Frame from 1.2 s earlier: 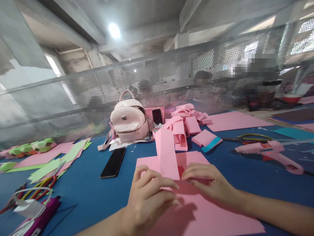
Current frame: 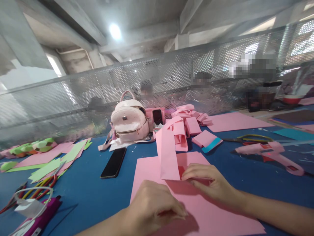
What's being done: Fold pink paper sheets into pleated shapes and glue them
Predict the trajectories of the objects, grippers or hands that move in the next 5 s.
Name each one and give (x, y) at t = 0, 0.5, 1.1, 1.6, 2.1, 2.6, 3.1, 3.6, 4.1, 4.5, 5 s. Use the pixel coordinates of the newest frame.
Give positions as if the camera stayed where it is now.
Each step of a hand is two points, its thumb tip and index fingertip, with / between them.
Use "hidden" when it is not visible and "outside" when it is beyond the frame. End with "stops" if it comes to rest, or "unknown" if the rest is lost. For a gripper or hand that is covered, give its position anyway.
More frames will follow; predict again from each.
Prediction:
left hand: (188, 216)/(188, 220) (173, 217)/(152, 221) (166, 178)/(167, 178) (168, 177)/(169, 184) (167, 175)/(162, 178) (166, 175)/(164, 180) (171, 181)/(167, 183) (176, 185)/(175, 187) (180, 191)/(178, 194) (171, 178)/(172, 181) (168, 175)/(162, 180)
right hand: (188, 180)/(184, 183) (189, 180)/(185, 183) (188, 180)/(184, 184) (189, 180)/(183, 183) (189, 180)/(184, 182) (189, 179)/(184, 183) (188, 181)/(183, 184) (188, 186)/(182, 189) (188, 189)/(180, 193) (187, 183)/(182, 185) (188, 179)/(183, 180)

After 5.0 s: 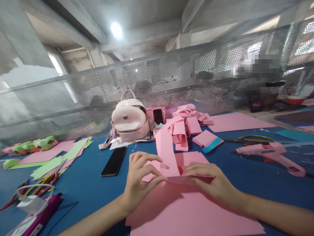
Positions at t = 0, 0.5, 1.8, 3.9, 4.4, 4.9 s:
left hand: (167, 174)/(162, 179) (170, 176)/(170, 180) (172, 179)/(174, 184) unknown

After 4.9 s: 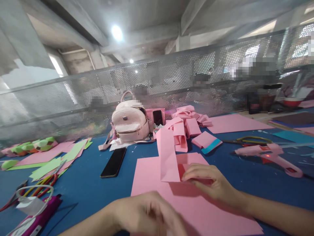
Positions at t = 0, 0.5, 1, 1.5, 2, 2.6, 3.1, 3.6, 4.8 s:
folded pink paper piece: (173, 167) (166, 167) (171, 170) (172, 174) (173, 178) (168, 177) (169, 170) (175, 165) (176, 167)
left hand: outside (158, 162)/(156, 144) (159, 161)/(156, 173) (162, 164)/(164, 162) (158, 161)/(157, 156) (183, 220)/(182, 202) (162, 200)/(174, 187) (166, 182)/(177, 181) (163, 190)/(175, 183)
right hand: (189, 180)/(184, 183) (194, 194)/(172, 188) (202, 165)/(191, 155) (189, 171)/(179, 156) (189, 179)/(182, 169) (190, 179)/(188, 176) (186, 184)/(180, 182) (189, 177)/(183, 168) (192, 172)/(191, 175)

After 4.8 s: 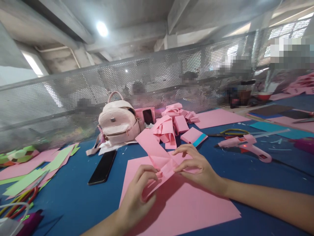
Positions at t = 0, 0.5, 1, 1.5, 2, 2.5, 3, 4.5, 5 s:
folded pink paper piece: (162, 165) (161, 165) (162, 167) (163, 169) (158, 174) (160, 171) (161, 170) (158, 170) (162, 166)
left hand: (150, 191)/(160, 182) (147, 196)/(165, 180) (157, 194)/(174, 197) (167, 203)/(171, 199) (179, 224)/(173, 203) (174, 212)/(167, 194) (170, 208)/(169, 188) outside/(165, 185) (155, 201)/(166, 186)
right hand: (177, 169)/(175, 172) (177, 169)/(176, 172) (177, 177)/(175, 179) (178, 179)/(178, 185) (176, 181)/(179, 185) (177, 191)/(178, 191) (176, 179)/(181, 183) (176, 177)/(179, 179) (176, 164)/(178, 166)

